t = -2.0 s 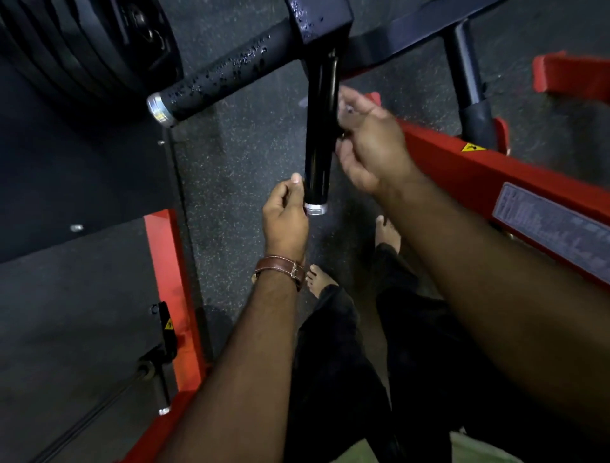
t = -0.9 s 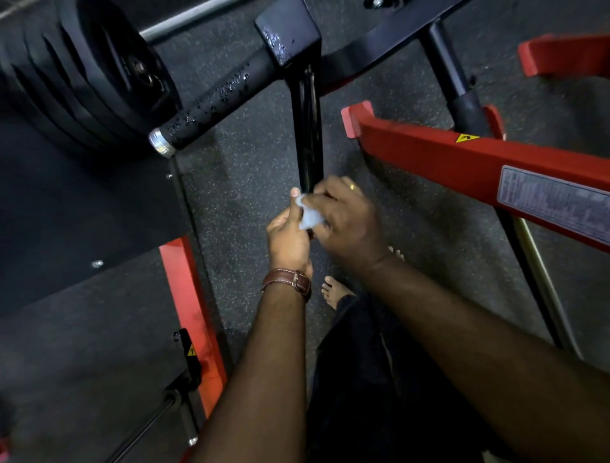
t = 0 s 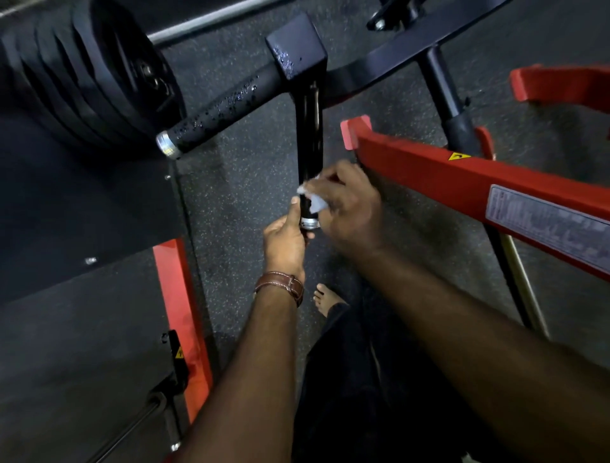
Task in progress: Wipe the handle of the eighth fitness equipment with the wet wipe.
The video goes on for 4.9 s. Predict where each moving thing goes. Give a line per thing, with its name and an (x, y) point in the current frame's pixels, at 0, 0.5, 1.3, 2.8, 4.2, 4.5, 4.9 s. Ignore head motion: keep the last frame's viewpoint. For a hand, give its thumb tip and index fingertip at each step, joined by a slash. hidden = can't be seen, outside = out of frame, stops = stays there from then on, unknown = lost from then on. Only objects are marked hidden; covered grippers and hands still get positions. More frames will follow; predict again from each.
crumpled white wet wipe: (314, 200) (322, 199) (321, 215) (299, 190) hidden (301, 111) (329, 94)
left hand: (299, 199)/(316, 217) (298, 134)/(311, 140) (333, 149)/(321, 141) (303, 211)/(311, 205) (301, 210)/(308, 208) (300, 207)/(311, 201) (298, 208)/(312, 202)
right hand: (317, 192)/(311, 188) (330, 202)/(321, 184) (318, 217)/(321, 209) (313, 199)/(308, 189) unknown

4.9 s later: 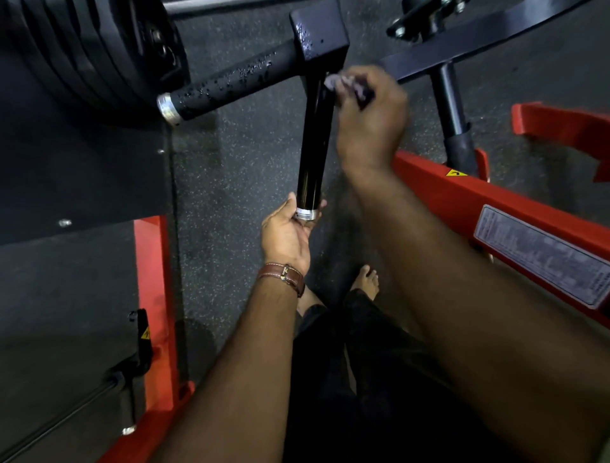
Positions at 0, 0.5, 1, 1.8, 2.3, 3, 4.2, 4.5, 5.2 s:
crumpled white wet wipe: (344, 86) (338, 86) (296, 110) (285, 209) outside (245, 51) (253, 62) (256, 66) (223, 79)
left hand: (294, 199)/(309, 195) (295, 199)/(309, 195) (296, 205)/(308, 198) (289, 209)/(296, 199) (301, 171)/(316, 176) (304, 111)/(299, 87) (311, 113)/(302, 85) (293, 95)/(285, 82) (256, 101)/(242, 91)
right hand: (348, 97)/(343, 90) (340, 91)/(338, 91) (311, 110)/(308, 112) (293, 210)/(282, 209) (247, 20)/(241, 27) (248, 66)/(248, 55) (243, 83)/(249, 75) (257, 68)/(259, 55) (264, 86)/(252, 97)

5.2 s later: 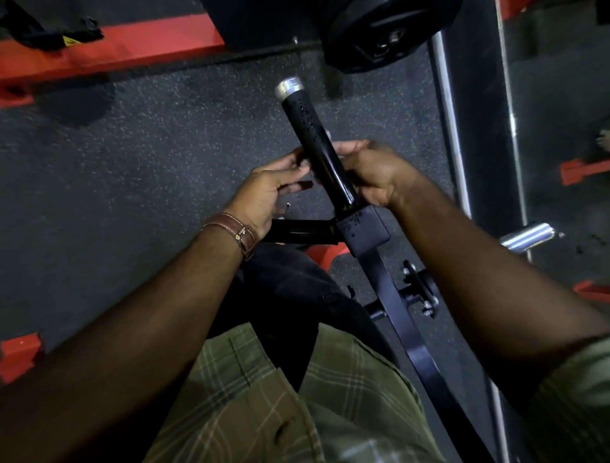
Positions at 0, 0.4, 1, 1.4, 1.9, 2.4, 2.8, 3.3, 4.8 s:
crumpled white wet wipe: (328, 136) (340, 151) (324, 132) (312, 119) (297, 100) (307, 80) (323, 116) (328, 156) (274, 104)
left hand: (309, 173)/(319, 156) (309, 194)/(309, 156) (301, 214)/(315, 166) (305, 188)/(306, 147) (303, 144)/(317, 166) (298, 144)/(301, 169) (298, 146)/(302, 165) (303, 153)/(307, 163) (281, 151)/(292, 175)
right hand: (329, 175)/(317, 166) (335, 165)/(336, 157) (316, 170)/(319, 164) (314, 160)/(312, 156) (294, 106)/(298, 95) (309, 111)/(303, 105) (321, 146)/(322, 140) (321, 159)/(325, 153) (278, 96)/(276, 99)

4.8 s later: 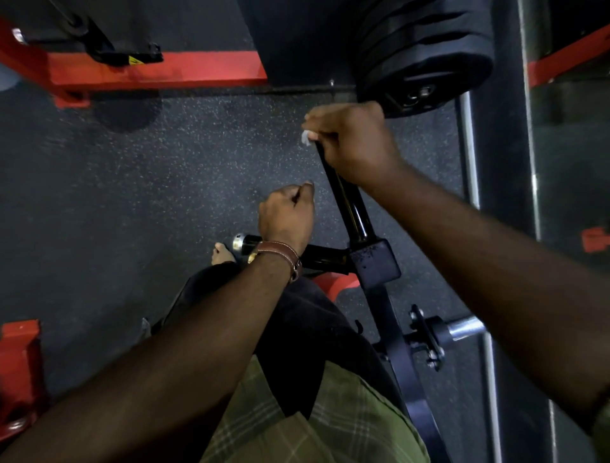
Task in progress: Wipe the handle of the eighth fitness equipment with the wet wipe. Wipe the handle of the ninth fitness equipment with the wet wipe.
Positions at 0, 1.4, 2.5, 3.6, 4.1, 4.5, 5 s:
crumpled white wet wipe: (307, 137) (348, 152) (323, 150) (290, 93) hidden hidden hidden
left hand: (306, 180)/(313, 204) (305, 204)/(320, 208) (295, 240)/(302, 236) (249, 97)/(245, 72) unknown
right hand: (312, 132)/(309, 134) (348, 166)/(335, 173) (325, 160)/(344, 158) (298, 110)/(282, 93) unknown

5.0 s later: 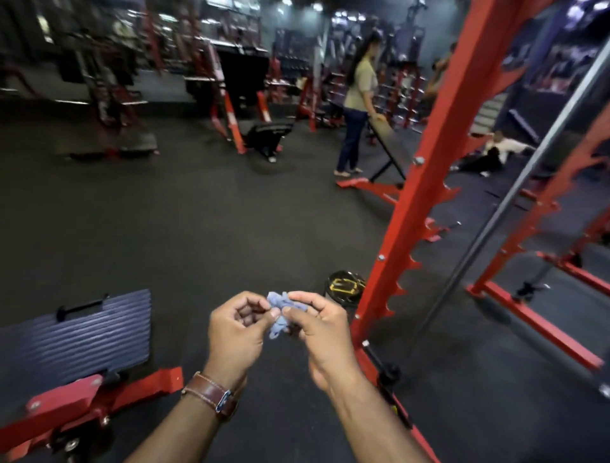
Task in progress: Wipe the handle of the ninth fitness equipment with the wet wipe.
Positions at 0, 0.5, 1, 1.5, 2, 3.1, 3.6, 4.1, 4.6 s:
crumpled white wet wipe: (282, 311) (167, 253) (111, 243) (113, 204) (87, 178) outside outside outside outside
left hand: (272, 313)/(266, 310) (163, 259)/(159, 254) (105, 234)/(108, 242) (102, 197)/(108, 202) (76, 180)/(68, 176) outside outside outside outside
right hand: (280, 312)/(282, 297) (172, 250)/(173, 241) (109, 235)/(116, 229) (122, 201)/(116, 198) (84, 169)/(89, 165) outside outside outside outside

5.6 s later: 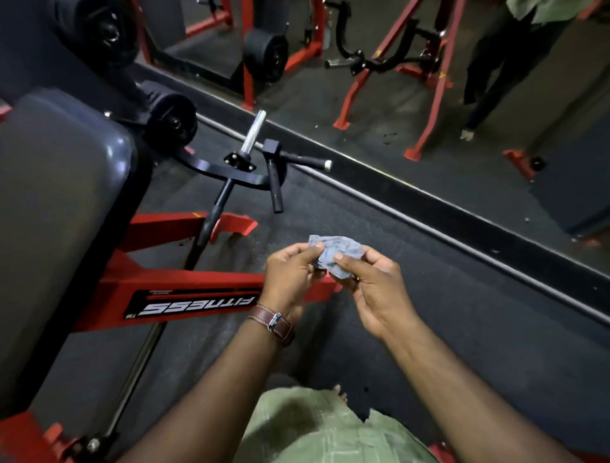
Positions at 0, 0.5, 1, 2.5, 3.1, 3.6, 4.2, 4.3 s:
crumpled white wet wipe: (336, 254) (323, 156) (307, 145) (288, 154) (321, 160) (296, 158) hidden hidden
left hand: (324, 247)/(327, 246) (314, 159)/(316, 158) (298, 161)/(297, 159) (299, 166)/(294, 162) (299, 166)/(293, 165) (288, 170)/(294, 164) (285, 174)/(297, 166) (284, 174)/(297, 168)
right hand: (336, 255)/(336, 243) (321, 158)/(319, 152) (304, 147)/(301, 147) (291, 152)/(288, 151) (323, 161)/(322, 160) (293, 153)/(298, 155) (292, 158)/(292, 160) (307, 163)/(306, 164)

